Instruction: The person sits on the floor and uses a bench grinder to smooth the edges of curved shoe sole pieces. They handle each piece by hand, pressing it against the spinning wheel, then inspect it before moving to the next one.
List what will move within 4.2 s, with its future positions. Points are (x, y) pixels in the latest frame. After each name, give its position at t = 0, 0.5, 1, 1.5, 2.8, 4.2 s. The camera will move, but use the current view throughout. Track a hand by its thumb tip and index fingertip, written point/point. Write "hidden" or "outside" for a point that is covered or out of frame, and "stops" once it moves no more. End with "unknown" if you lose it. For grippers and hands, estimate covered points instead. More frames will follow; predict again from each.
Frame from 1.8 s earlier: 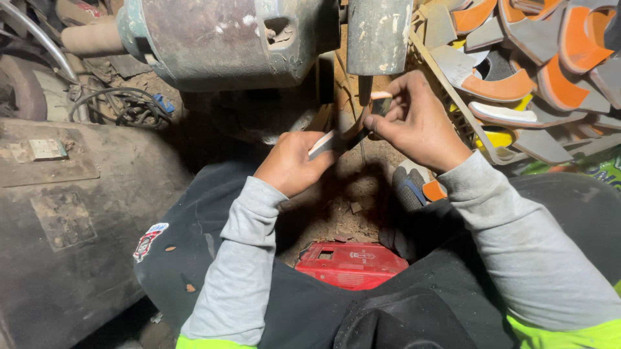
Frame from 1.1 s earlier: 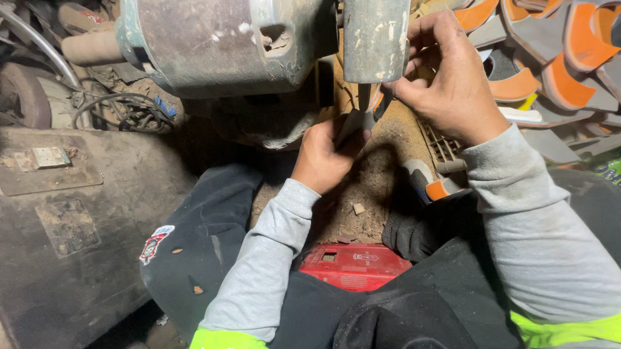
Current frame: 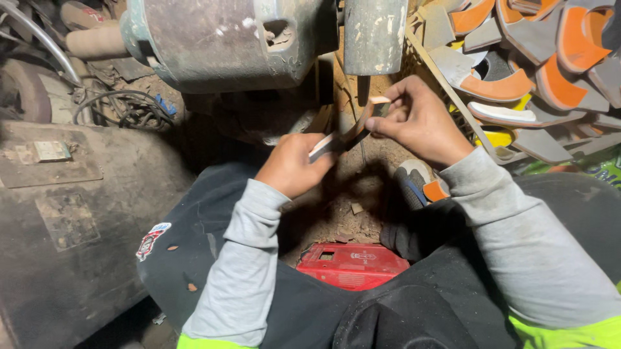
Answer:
curved grey, black and orange sole piece: (351, 136) (370, 113) (356, 121) (348, 138) (356, 122) (364, 114)
left hand: (327, 156)/(320, 157) (363, 135)/(360, 122) (331, 145)/(337, 143) (328, 158)/(323, 158) (335, 145)/(338, 141) (336, 129)/(348, 127)
right hand: (370, 124)/(387, 99) (385, 82)/(407, 38) (375, 92)/(396, 59) (369, 126)/(387, 106) (375, 96)/(397, 62) (396, 81)/(407, 51)

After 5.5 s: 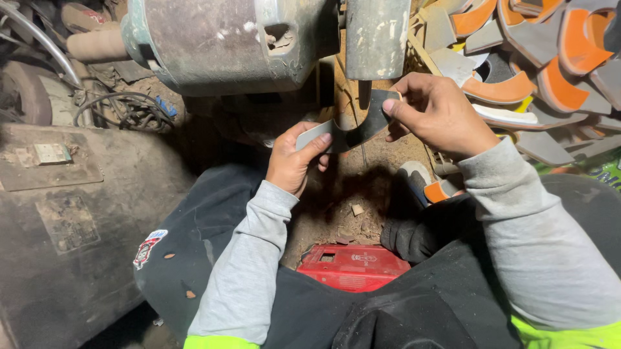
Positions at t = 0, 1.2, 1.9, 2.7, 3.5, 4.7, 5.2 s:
curved grey, black and orange sole piece: (349, 138) (349, 134) (349, 143) (360, 122) (343, 137) (345, 129) (341, 137)
left hand: (328, 138)/(326, 135) (326, 130)/(328, 128) (323, 149)/(324, 143) (332, 127)/(336, 116) (321, 132)/(320, 118) (318, 131)/(330, 130) (317, 140)/(320, 128)
right hand: (385, 105)/(388, 109) (388, 99)/(392, 101) (390, 122)/(392, 120) (387, 76)/(387, 81) (383, 139)/(382, 133) (380, 102)/(387, 112) (381, 137)/(379, 130)

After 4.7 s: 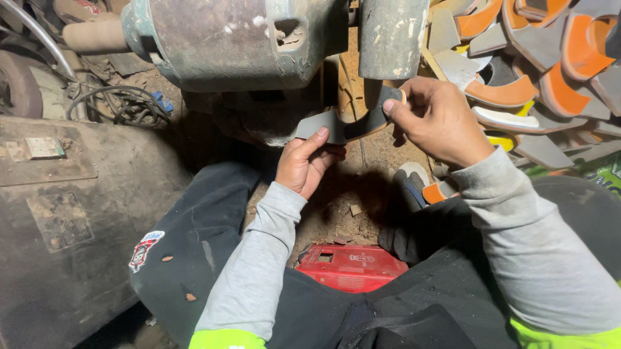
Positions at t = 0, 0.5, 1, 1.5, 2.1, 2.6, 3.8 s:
curved grey, black and orange sole piece: (349, 130) (345, 138) (373, 116) (353, 126) (350, 131) (371, 114) (365, 120)
left hand: (321, 131)/(333, 130) (321, 140)/(325, 128) (346, 124)/(358, 115) (326, 128)/(335, 117) (331, 146)/(332, 128) (347, 122)/(355, 107) (334, 126)/(349, 124)
right hand: (386, 104)/(393, 113) (387, 139)/(383, 131) (412, 77)/(418, 76) (391, 96)/(391, 92) (393, 131)/(395, 118) (411, 73)/(422, 64) (409, 87)/(417, 92)

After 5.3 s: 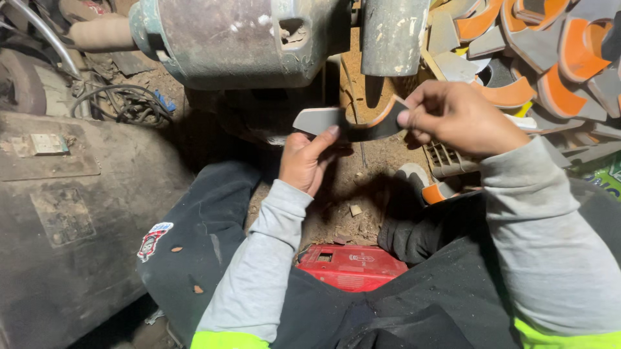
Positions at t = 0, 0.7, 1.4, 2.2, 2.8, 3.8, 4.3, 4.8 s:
curved grey, black and orange sole piece: (351, 131) (373, 113) (356, 123) (369, 120) (372, 112) (343, 138) (369, 115) (370, 112)
left hand: (333, 130)/(335, 118) (352, 124)/(368, 120) (332, 129)/(344, 128) (345, 130)/(358, 127) (354, 120)/(366, 118) (325, 138)/(328, 135) (349, 126)/(361, 123) (350, 121)/(362, 118)
right hand: (401, 118)/(404, 121) (420, 60)/(427, 72) (396, 87)/(402, 97) (415, 86)/(422, 92) (419, 66)/(424, 70) (388, 140)/(394, 137) (412, 81)/(419, 87) (413, 68)/(418, 74)

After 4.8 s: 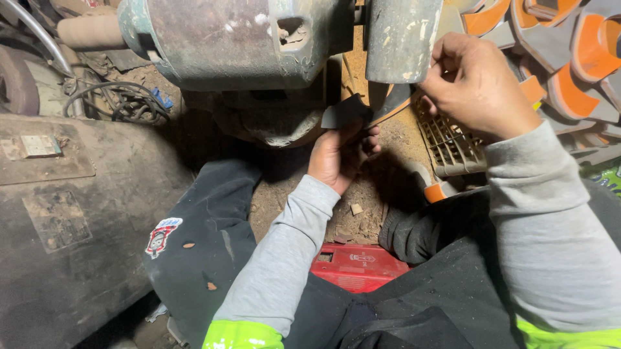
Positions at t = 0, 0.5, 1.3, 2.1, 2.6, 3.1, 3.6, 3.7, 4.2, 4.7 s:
curved grey, black and orange sole piece: (373, 114) (350, 132) (371, 118) (357, 123) (344, 133) (373, 112) (346, 131) (339, 138) (358, 126) (374, 115)
left hand: (352, 123)/(364, 119) (331, 135)/(340, 134) (354, 130)/(366, 125) (337, 132)/(349, 130) (329, 139)/(329, 131) (359, 126)/(366, 119) (328, 136)/(334, 137) (322, 140)/(327, 134) (339, 132)/(350, 127) (352, 122)/(369, 120)
right hand: (418, 69)/(424, 76) (389, 107)/(400, 112) (421, 86)/(429, 86) (398, 95)/(402, 89) (391, 138)/(400, 130) (422, 68)/(431, 63) (392, 112)/(403, 110) (386, 130)/(398, 126) (414, 97)/(416, 105) (425, 60)/(424, 72)

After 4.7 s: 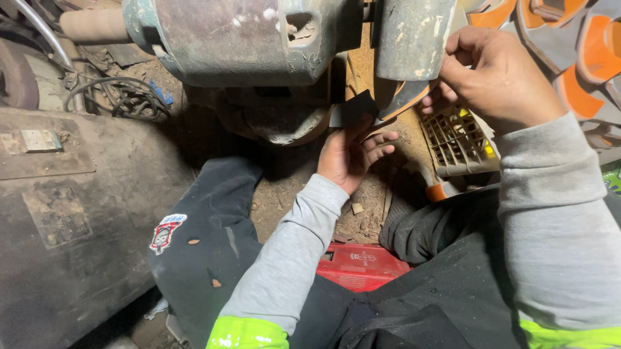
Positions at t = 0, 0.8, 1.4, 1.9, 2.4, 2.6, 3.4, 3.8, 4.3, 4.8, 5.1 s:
curved grey, black and orange sole piece: (378, 113) (353, 128) (352, 134) (378, 113) (371, 115) (363, 120) (340, 174) (343, 179) (352, 173) (360, 148) (358, 131)
left hand: (356, 120)/(373, 118) (335, 132)/(346, 129) (337, 135)/(339, 122) (358, 122)/(373, 116) (350, 119)/(368, 115) (341, 127)/(356, 122) (325, 174)/(326, 157) (327, 164)/(331, 154) (328, 181)/(338, 165) (338, 148)/(335, 127) (335, 128)/(342, 112)
right hand: (432, 59)/(430, 70) (398, 101)/(405, 110) (399, 142)/(408, 138) (437, 65)/(437, 70) (421, 75)/(422, 77) (405, 87)/(417, 101) (390, 198)/(392, 181) (398, 209)/(402, 187) (399, 209)/(409, 184) (416, 126)/(417, 120) (411, 105)/(416, 97)

